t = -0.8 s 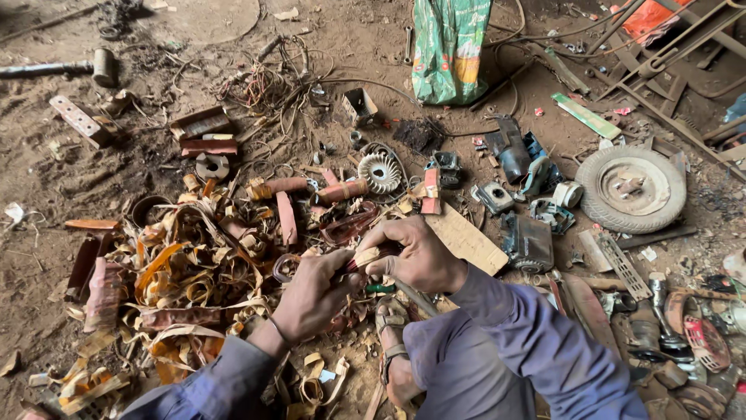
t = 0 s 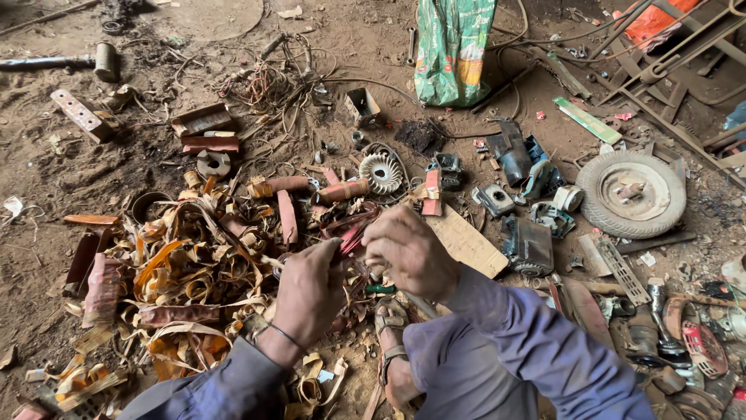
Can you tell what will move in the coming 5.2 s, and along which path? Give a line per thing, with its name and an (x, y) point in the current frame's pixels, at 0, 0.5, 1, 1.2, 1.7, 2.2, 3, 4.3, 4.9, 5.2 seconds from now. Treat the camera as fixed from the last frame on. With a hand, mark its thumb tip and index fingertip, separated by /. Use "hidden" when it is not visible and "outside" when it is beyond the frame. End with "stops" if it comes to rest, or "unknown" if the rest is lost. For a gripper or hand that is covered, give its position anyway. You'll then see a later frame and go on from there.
reddish copper coil loop partly wrapped in cream tape: (353, 243) (316, 277) (320, 250) (300, 247) (323, 228) (340, 258) (326, 252) (331, 232) (339, 224) (334, 230)
left hand: (340, 261)/(340, 239) (278, 225)/(307, 236) (277, 217)/(292, 215) (268, 210)/(270, 206) (313, 238)/(305, 233) (337, 264)/(331, 246) (300, 228)/(307, 252) (311, 226)/(317, 240) (343, 227)/(342, 220) (334, 232)/(340, 232)
right hand: (373, 262)/(374, 254) (388, 242)/(392, 246) (332, 277)/(342, 222) (341, 276)/(337, 247) (364, 241)/(345, 236) (367, 253)/(350, 254) (360, 255)/(347, 247) (348, 259)/(342, 260) (354, 256)/(349, 259) (350, 270)/(345, 269)

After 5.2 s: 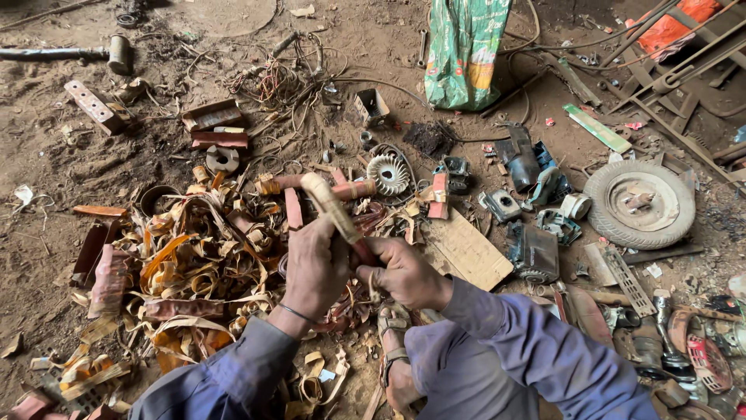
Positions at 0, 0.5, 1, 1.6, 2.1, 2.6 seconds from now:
reddish copper coil loop partly wrapped in cream tape: (343, 230) (341, 230) (358, 224) (362, 223) (349, 235) (349, 230)
left hand: (343, 232)/(349, 232) (318, 257)/(321, 267) (333, 260)/(342, 235) (322, 257)/(318, 247) (344, 248)/(351, 242) (352, 246)/(357, 243)
right hand: (357, 271)/(352, 270) (357, 261)/(354, 260) (359, 258)/(361, 254) (368, 252)/(371, 246) (361, 257)/(355, 237) (366, 255)/(359, 238)

